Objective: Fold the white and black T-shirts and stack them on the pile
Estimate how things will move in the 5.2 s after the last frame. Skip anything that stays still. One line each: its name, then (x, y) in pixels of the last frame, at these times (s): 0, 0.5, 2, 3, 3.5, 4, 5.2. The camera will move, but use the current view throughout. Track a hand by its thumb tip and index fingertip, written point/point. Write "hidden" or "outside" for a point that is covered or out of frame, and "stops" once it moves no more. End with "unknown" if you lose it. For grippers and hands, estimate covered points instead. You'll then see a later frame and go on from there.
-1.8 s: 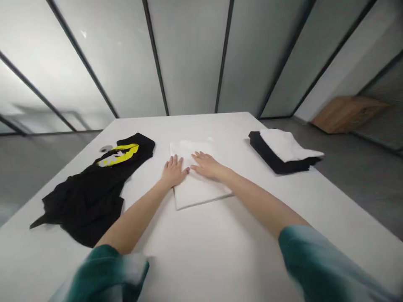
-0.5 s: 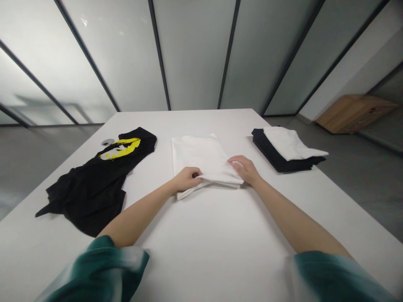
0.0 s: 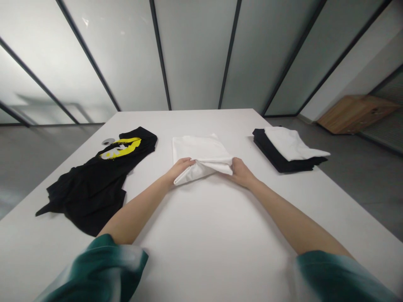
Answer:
white T-shirt: (201, 158) (210, 156) (209, 161) stops
left hand: (198, 162)/(197, 165) (203, 189)/(208, 168) (185, 157)/(184, 152) (188, 158)/(182, 154) (189, 164)/(184, 153) (184, 164)/(181, 156) (180, 159)/(181, 158)

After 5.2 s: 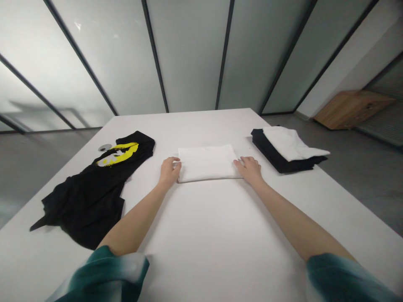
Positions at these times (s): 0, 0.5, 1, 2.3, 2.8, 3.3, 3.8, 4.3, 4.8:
white T-shirt: (208, 163) (209, 163) (208, 166) (360, 91) (293, 140) stops
right hand: (235, 161)/(238, 158) (229, 162)/(231, 162) (225, 159)/(221, 160) (364, 107)/(370, 96) (304, 152)/(315, 151) (316, 145)/(322, 149) (222, 163)/(221, 157) stops

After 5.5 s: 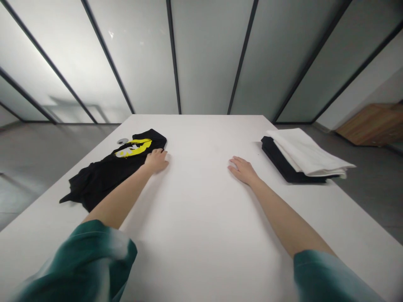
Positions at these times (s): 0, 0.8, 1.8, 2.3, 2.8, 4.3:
black printed T-shirt: (113, 170) (169, 166) (195, 168) (192, 158) (191, 160) (198, 159)
left hand: (165, 162)/(165, 155) (205, 170)/(210, 170) (185, 155)/(190, 159) (188, 128)/(185, 122) (182, 162)/(180, 156) (168, 154)/(167, 151)
right hand: (229, 167)/(229, 161) (230, 171)/(225, 160) (248, 168)/(246, 166) (239, 128)/(238, 118) (209, 175)/(207, 168) (230, 162)/(234, 171)

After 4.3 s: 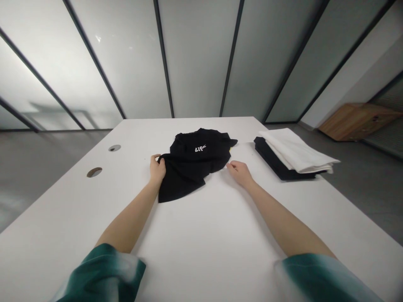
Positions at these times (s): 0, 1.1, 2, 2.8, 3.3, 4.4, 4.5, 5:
black printed T-shirt: (194, 163) (200, 161) (201, 164) (202, 162) (206, 163) (210, 172) (209, 172) (206, 174)
left hand: (163, 159)/(162, 156) (193, 181)/(198, 162) (196, 179)/(201, 175) (174, 163)/(175, 160) (194, 179)/(192, 167) (176, 160)/(175, 156) (191, 165)/(188, 161) (190, 173)/(187, 162)
right hand: (226, 164)/(230, 172) (205, 178)/(202, 168) (209, 181)/(203, 174) (260, 148)/(254, 148) (226, 166)/(228, 166) (247, 161)/(245, 163) (232, 169)/(231, 166) (222, 187)/(224, 175)

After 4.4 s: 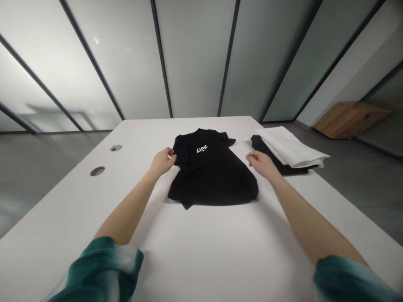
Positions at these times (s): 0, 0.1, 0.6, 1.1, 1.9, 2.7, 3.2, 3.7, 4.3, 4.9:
black printed T-shirt: (210, 169) (208, 169) (205, 171) (203, 171) (208, 175) (208, 184) (207, 194) (205, 194) (206, 196) (206, 199)
left hand: (177, 158)/(176, 154) (191, 163)/(188, 158) (191, 170)/(187, 160) (179, 194)/(176, 185) (173, 187)/(178, 170) (192, 171)/(188, 161) (189, 164)/(182, 157) (158, 147)/(161, 147) (181, 157)/(179, 149) (187, 157)/(182, 154)
right hand: (244, 158)/(243, 160) (230, 166)/(230, 163) (221, 183)/(223, 172) (233, 196)/(231, 189) (253, 187)/(244, 172) (223, 175)/(225, 165) (236, 159)/(238, 153) (247, 149)/(244, 150) (241, 151)/(247, 144) (245, 155)/(245, 152)

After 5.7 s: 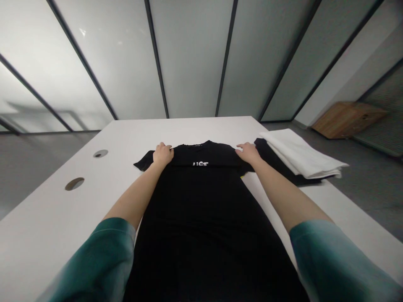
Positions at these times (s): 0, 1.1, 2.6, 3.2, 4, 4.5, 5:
left hand: (172, 150)/(172, 148) (181, 171)/(173, 161) (184, 169)/(181, 163) (184, 169)/(182, 164) (184, 170)/(182, 164) (185, 170)/(181, 163) (191, 176)/(186, 164)
right hand: (237, 150)/(237, 147) (223, 176)/(225, 165) unknown

